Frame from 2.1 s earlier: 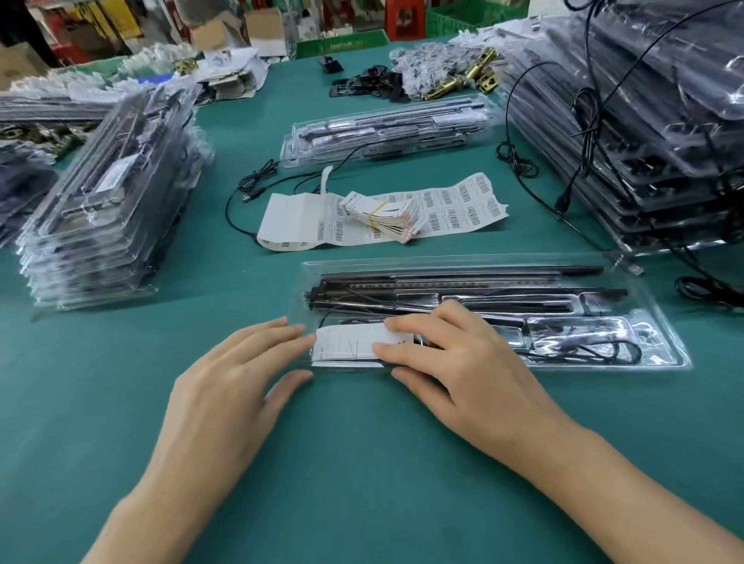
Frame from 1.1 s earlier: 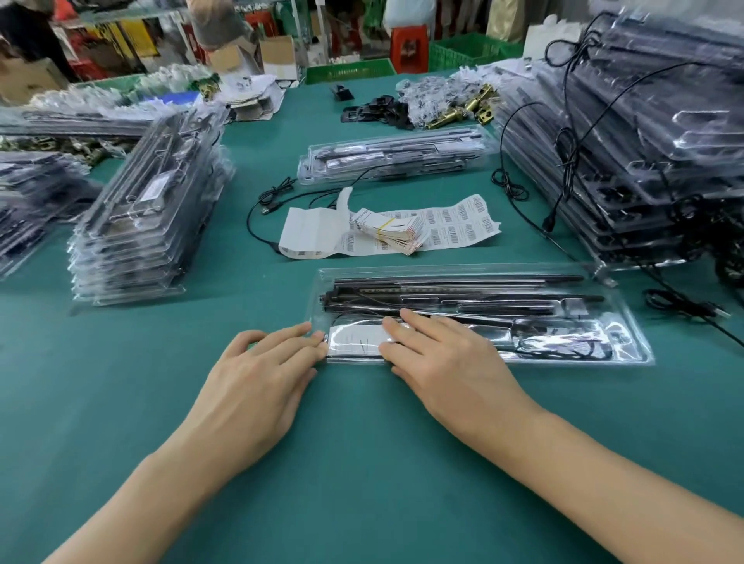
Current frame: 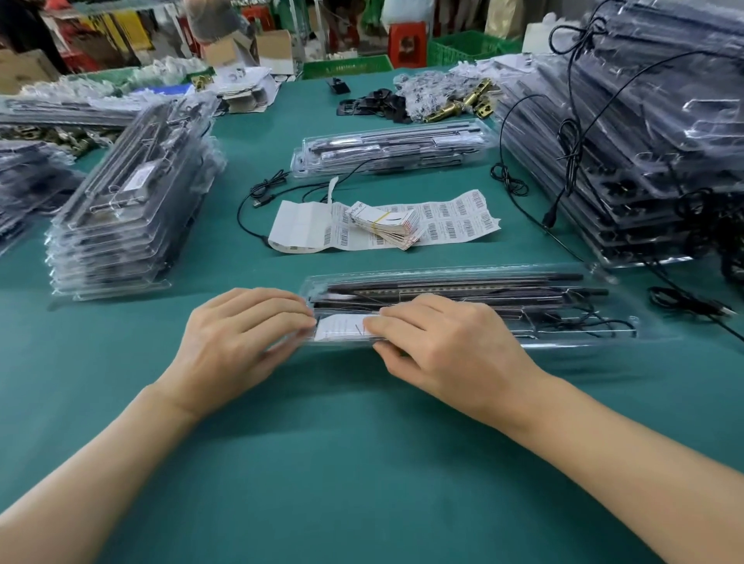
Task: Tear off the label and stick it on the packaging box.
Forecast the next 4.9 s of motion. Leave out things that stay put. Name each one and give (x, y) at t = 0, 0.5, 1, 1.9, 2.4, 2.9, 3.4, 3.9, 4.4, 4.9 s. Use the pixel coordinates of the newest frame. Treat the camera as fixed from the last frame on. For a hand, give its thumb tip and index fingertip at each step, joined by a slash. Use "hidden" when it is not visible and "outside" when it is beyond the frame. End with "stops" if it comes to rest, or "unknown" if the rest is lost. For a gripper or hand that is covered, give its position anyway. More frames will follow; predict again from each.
clear plastic package with black lamp parts: (477, 306) (486, 298) (485, 300) (477, 296) (477, 297) (477, 296) (479, 295) (485, 295) (487, 314) (439, 374)
left hand: (305, 324)/(305, 323) (317, 326)/(304, 321) (334, 323)/(332, 323) (314, 330)/(304, 330) (315, 344)/(309, 339) (303, 340)/(301, 342) (306, 349)/(306, 345) (360, 315)/(370, 309) (332, 276)/(343, 288) (367, 290)/(354, 318)
right hand: (384, 327)/(380, 326) (392, 308)/(382, 303) (396, 306)/(400, 316) (399, 297)/(397, 303) (400, 303)/(397, 305) (396, 299)/(397, 304) (397, 304)/(396, 308) (391, 315)/(410, 297) (396, 304)/(426, 292) (375, 304)/(391, 315)

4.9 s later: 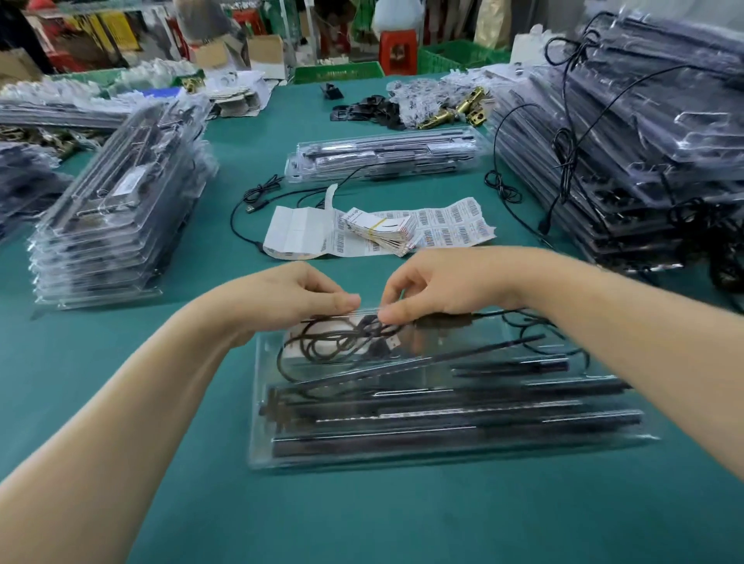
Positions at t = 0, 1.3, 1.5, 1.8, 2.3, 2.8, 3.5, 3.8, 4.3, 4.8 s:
clear plastic package with black lamp parts: (442, 384) (413, 374) (411, 374) (404, 371) stops
white sheet of barcode labels: (378, 230) (378, 230) (378, 230) (371, 228) (362, 231) (357, 228) (355, 229) (355, 229) (359, 230) (372, 226)
small white barcode sticker: hidden hidden hidden hidden hidden hidden hidden hidden (287, 223) (352, 265)
left hand: (366, 299)/(353, 326) (378, 284)/(355, 305) (365, 210)/(323, 190) (272, 193)/(278, 208) (246, 228)/(248, 229) (275, 234)/(270, 226) (249, 223)/(266, 238) (253, 225)/(267, 238) (237, 226)/(249, 239) (280, 213)/(295, 246)
right hand: (375, 312)/(391, 323) (389, 303)/(400, 308) (389, 302)/(406, 312) (389, 303)/(402, 312) (307, 251)/(308, 253) (276, 241)/(267, 221) (250, 226)/(266, 242) (257, 224)/(266, 248) (302, 221)/(302, 234) (387, 238)/(404, 243)

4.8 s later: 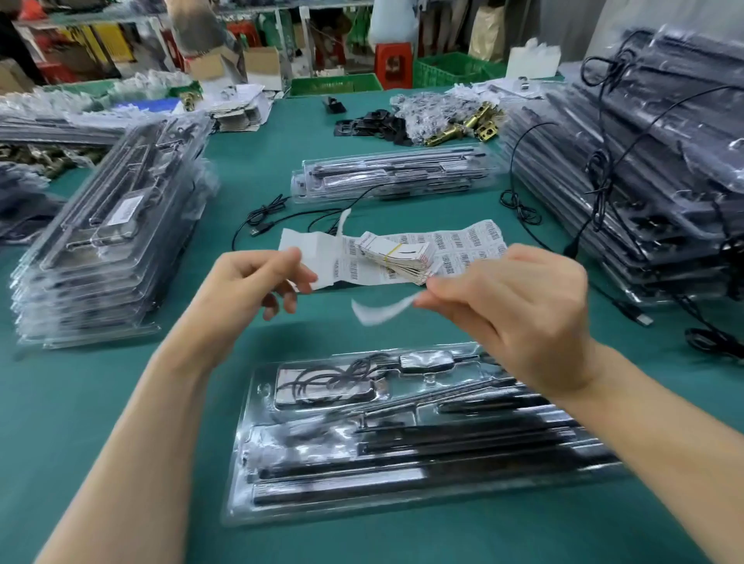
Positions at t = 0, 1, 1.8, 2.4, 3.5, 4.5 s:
small white barcode sticker: (384, 310) (519, 417) (502, 310) (542, 320) (537, 356) (525, 319)
left hand: (298, 249)/(312, 283) (518, 374)/(506, 381) (490, 293)/(478, 309) (485, 313)/(484, 309) (525, 352)/(522, 325) (505, 305)/(504, 313)
right hand: (425, 282)/(441, 285) (533, 352)/(539, 348) (533, 317)/(517, 316) (563, 307)/(565, 324) (553, 339)/(564, 355) (531, 339)/(524, 364)

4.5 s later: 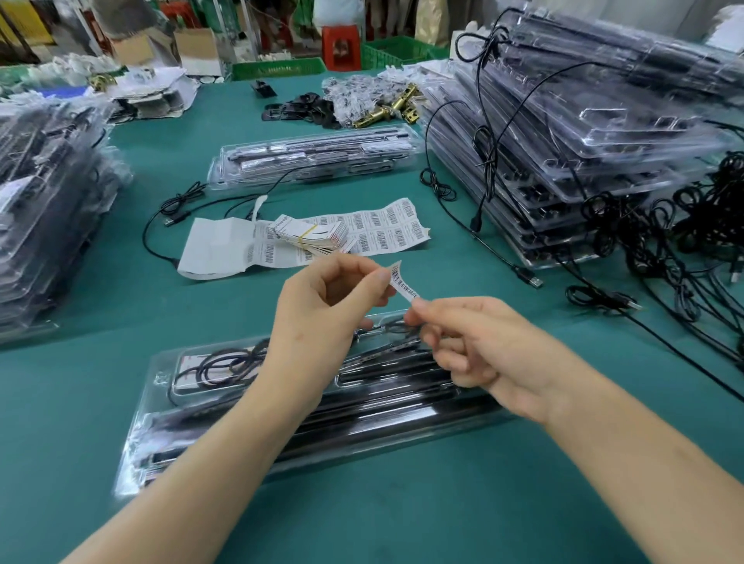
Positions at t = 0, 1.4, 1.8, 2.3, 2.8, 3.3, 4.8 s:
clear plastic package with black lamp parts: (325, 398) (325, 398) (325, 398) (325, 398) (325, 398) (341, 406) (301, 423)
small white barcode sticker: (403, 285) (424, 320) (423, 321) (428, 317) (426, 321) (424, 326) hidden
left hand: (385, 273)/(385, 281) (407, 328)/(406, 307) (405, 329)/(408, 304) (414, 337)/(431, 324) (432, 386)/(427, 307) (298, 372)/(302, 309) (184, 433)/(211, 370)
right hand: (409, 303)/(405, 327) (445, 322)/(445, 337) (441, 319)/(452, 338) (420, 309)/(462, 329) (433, 351)/(420, 310) (447, 344)/(435, 313) (332, 372)/(324, 315)

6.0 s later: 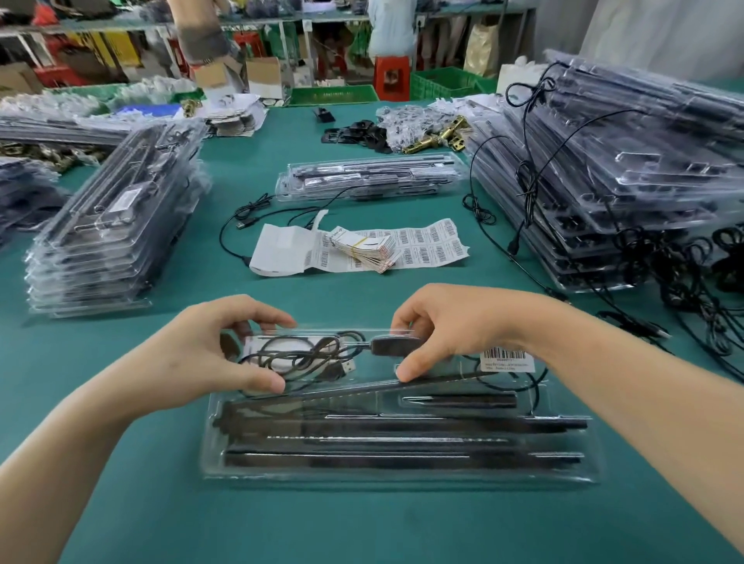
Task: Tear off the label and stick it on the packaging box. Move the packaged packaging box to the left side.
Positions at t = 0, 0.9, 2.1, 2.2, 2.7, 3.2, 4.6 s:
clear plastic package with black lamp parts: (401, 405) (391, 372) (352, 309) (356, 290) (271, 190) (115, 146) (135, 178)
small white barcode sticker: (507, 358) (498, 351) (447, 269) (447, 230) (318, 81) hidden (174, 130)
left hand: (281, 388)/(292, 320) (264, 300)/(274, 299) (201, 276)/(211, 275) (195, 275)/(226, 269) (92, 244)/(159, 234) (41, 159)/(56, 150) (23, 183)/(0, 200)
right hand: (391, 374)/(400, 357) (386, 321)/(401, 332) (495, 285)/(481, 277) (495, 240)/(482, 245) (471, 115)/(440, 154) (447, 258)/(419, 275) (456, 277)/(421, 290)

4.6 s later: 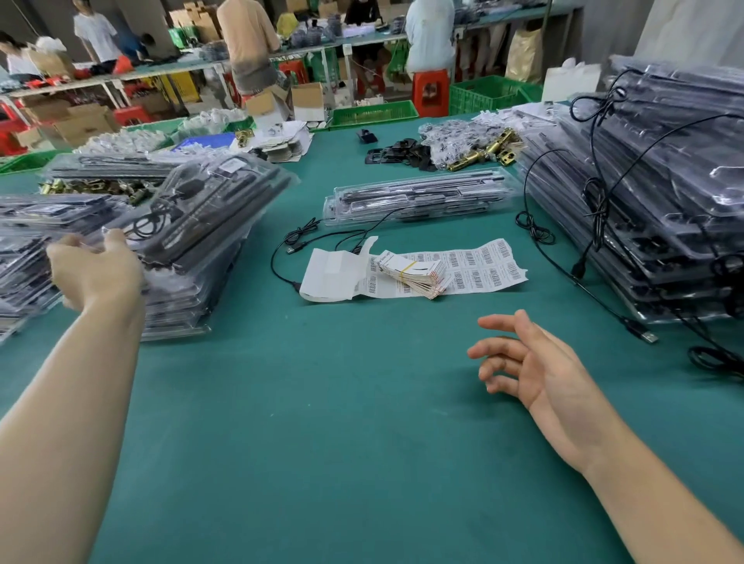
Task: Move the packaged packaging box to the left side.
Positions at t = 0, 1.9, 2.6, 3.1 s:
clear plastic package with black lamp parts: (198, 212) (203, 407) (162, 428) (182, 425)
small white barcode sticker: (232, 165) (279, 345) (178, 369) (220, 327)
left hand: (106, 223)/(87, 238) (188, 392)/(176, 345) (194, 467)/(122, 415) (262, 383)/(181, 366)
right hand: (520, 311)/(478, 322) (481, 351)/(457, 350) (473, 358)/(454, 360) (465, 363)/(451, 364)

